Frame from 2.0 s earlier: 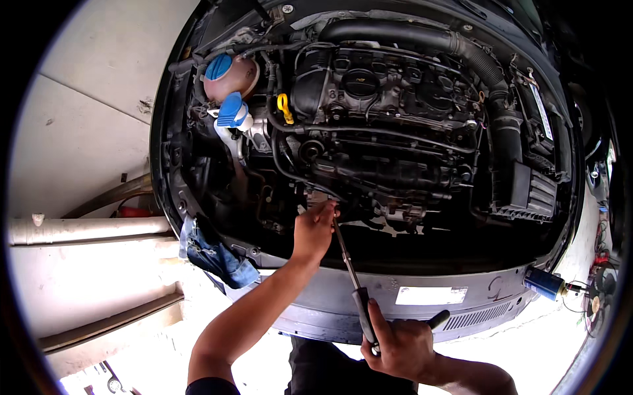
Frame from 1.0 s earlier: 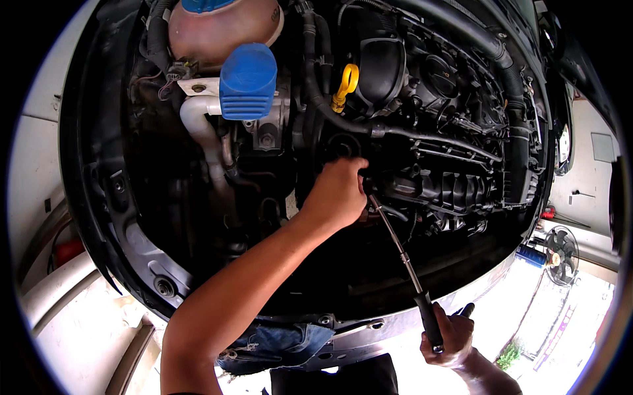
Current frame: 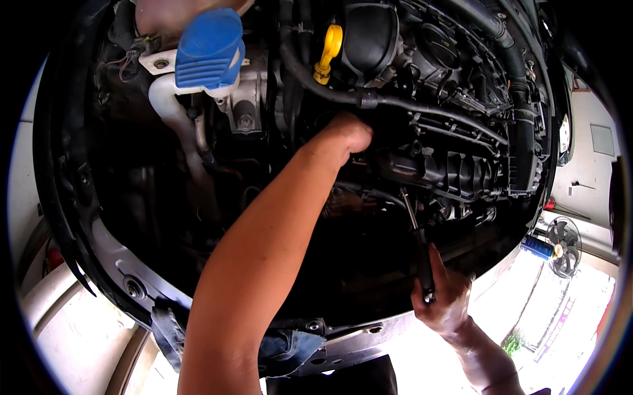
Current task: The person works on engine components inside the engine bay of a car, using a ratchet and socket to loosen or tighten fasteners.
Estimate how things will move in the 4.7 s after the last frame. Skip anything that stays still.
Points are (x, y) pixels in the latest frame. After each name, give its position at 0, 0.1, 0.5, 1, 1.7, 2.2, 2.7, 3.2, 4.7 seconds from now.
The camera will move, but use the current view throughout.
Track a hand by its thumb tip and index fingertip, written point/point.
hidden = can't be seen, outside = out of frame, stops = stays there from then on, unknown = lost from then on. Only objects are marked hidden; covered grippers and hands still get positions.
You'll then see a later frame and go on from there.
ratchet with black-handled socket driver and extension: (420, 242) (418, 237) (418, 232) (416, 229) (410, 234) (399, 227) (397, 224) (404, 228) (420, 232)
left hand: (362, 138)/(367, 133) (364, 137)/(367, 132) (369, 139)/(370, 127) (373, 142)/(371, 128) (365, 133)/(363, 132) (358, 129)/(355, 128) (359, 129)/(358, 130) (355, 126)/(351, 128) (347, 130)/(341, 127)
right hand: (420, 281)/(434, 242) (418, 276)/(431, 236) (418, 268)/(431, 226) (425, 265)/(429, 221) (413, 275)/(409, 219) (407, 275)/(392, 263) (421, 269)/(401, 256) (405, 266)/(400, 263) (429, 276)/(424, 269)

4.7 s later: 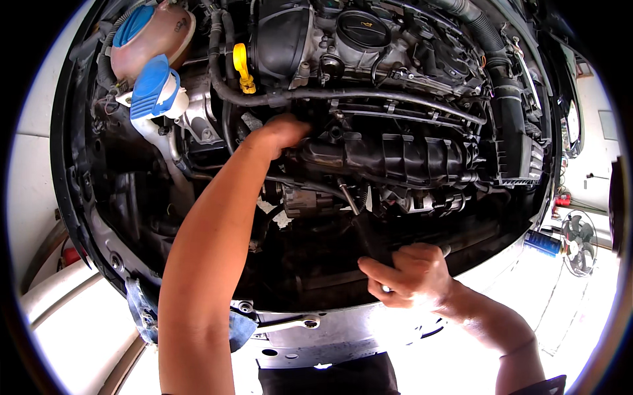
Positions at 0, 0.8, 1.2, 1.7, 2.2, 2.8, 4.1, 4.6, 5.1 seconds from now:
ratchet with black-handled socket driver and extension: (364, 225) (406, 254) outside outside (275, 346) (274, 343) (266, 343) (273, 340) (272, 339)
small clear plastic bag: hidden hidden hidden (205, 329) (205, 329) (201, 318) (204, 305) stops
left hand: (306, 131)/(305, 130) (279, 118)/(279, 112) (234, 355)/(246, 330) (252, 375)/(256, 369) (230, 297)/(228, 298) (224, 297)/(223, 296) (238, 300)/(233, 298) (231, 294)/(228, 292) (232, 299)/(232, 300)
right hand: (379, 273)/(368, 265) (434, 294)/(426, 294) outside outside (287, 364)/(283, 363) (285, 359)/(279, 357) (277, 358)/(270, 356) (286, 358)/(280, 356) (285, 357)/(278, 354)

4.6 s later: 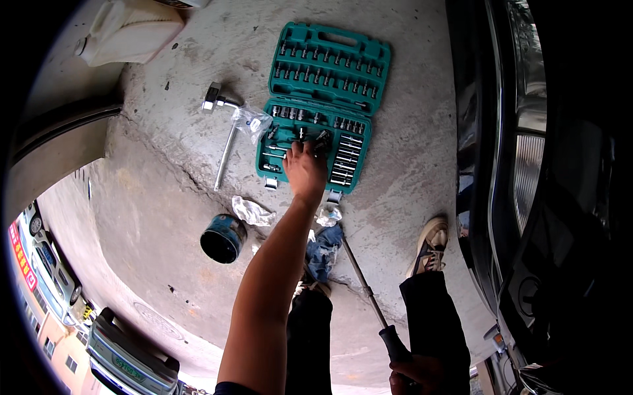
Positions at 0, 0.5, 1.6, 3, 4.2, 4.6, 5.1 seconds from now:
left hand: (320, 149)/(314, 142) (310, 158)/(304, 159) (274, 150)/(248, 141) unknown

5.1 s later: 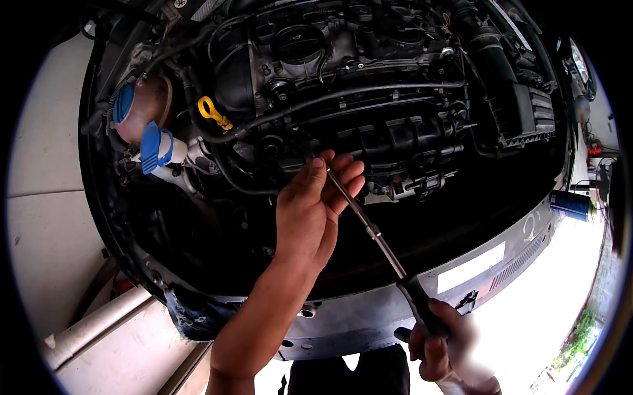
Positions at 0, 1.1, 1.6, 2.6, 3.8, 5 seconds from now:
ratchet with black-handled socket driver and extension: (398, 269) (371, 212) (359, 186) (353, 167) (367, 176) (361, 178)
left hand: (320, 157)/(339, 154) (350, 157)/(362, 171) (347, 145)/(358, 162) (339, 160)/(375, 151) (356, 165)/(382, 161) (352, 168)/(382, 163)
right hand: (426, 348)/(431, 305) (386, 277)/(388, 221) (377, 247)/(372, 196) (378, 198)/(372, 184) (404, 213)/(382, 192) (391, 219)/(378, 197)

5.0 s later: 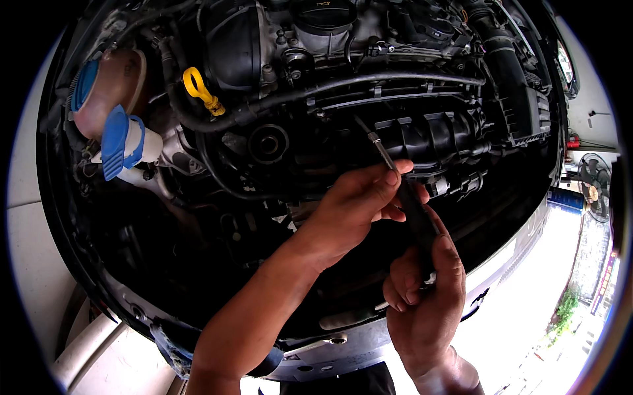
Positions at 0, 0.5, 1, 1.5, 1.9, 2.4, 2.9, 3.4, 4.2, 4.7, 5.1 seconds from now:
ratchet with black-handled socket driver and extension: (401, 183) (395, 184) (399, 190) (412, 181) (416, 172) (419, 174) (409, 183) (408, 169) (413, 179) (413, 183) (410, 172)
left hand: (393, 170)/(415, 164) (388, 166)/(409, 167) (397, 163)/(407, 178) (394, 160)/(412, 158) (389, 169)/(408, 156) (399, 175)/(416, 154) (386, 172)/(408, 155) (396, 172)/(416, 157) (408, 171)/(420, 171) (398, 161)/(410, 163) (398, 169)/(410, 168)
right hand: (450, 233)/(417, 205) (434, 234)/(400, 207) (406, 238)/(410, 186) (404, 240)/(413, 166) (429, 225)/(420, 169) (421, 217)/(423, 140) (413, 218)/(423, 133) (420, 216)/(414, 169) (419, 212)/(425, 156) (424, 212)/(420, 173) (400, 207)/(404, 161)

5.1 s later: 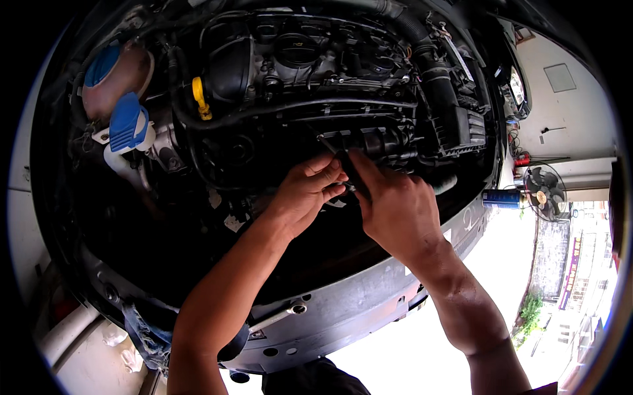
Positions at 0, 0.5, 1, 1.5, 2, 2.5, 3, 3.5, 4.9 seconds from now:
ratchet with black-handled socket driver and extension: (346, 164) (348, 182) (343, 169) (348, 168) (351, 183) (340, 168) hidden hidden (314, 166)
left hand: (338, 163)/(347, 164) (336, 174)/(341, 157) (334, 167)/(340, 150) (336, 162)/(340, 145) (336, 158)/(335, 142) (325, 158)/(328, 142) (371, 190)/(378, 161) (406, 200)/(414, 181) (283, 136)/(297, 119)
right hand: (339, 183)/(342, 156) (349, 205)/(352, 163) (357, 186)/(350, 159) (353, 191)/(352, 146) (365, 209)/(346, 165) (353, 180)/(340, 160) (308, 159)/(321, 154) (287, 145)/(292, 151) (311, 215)/(302, 179)

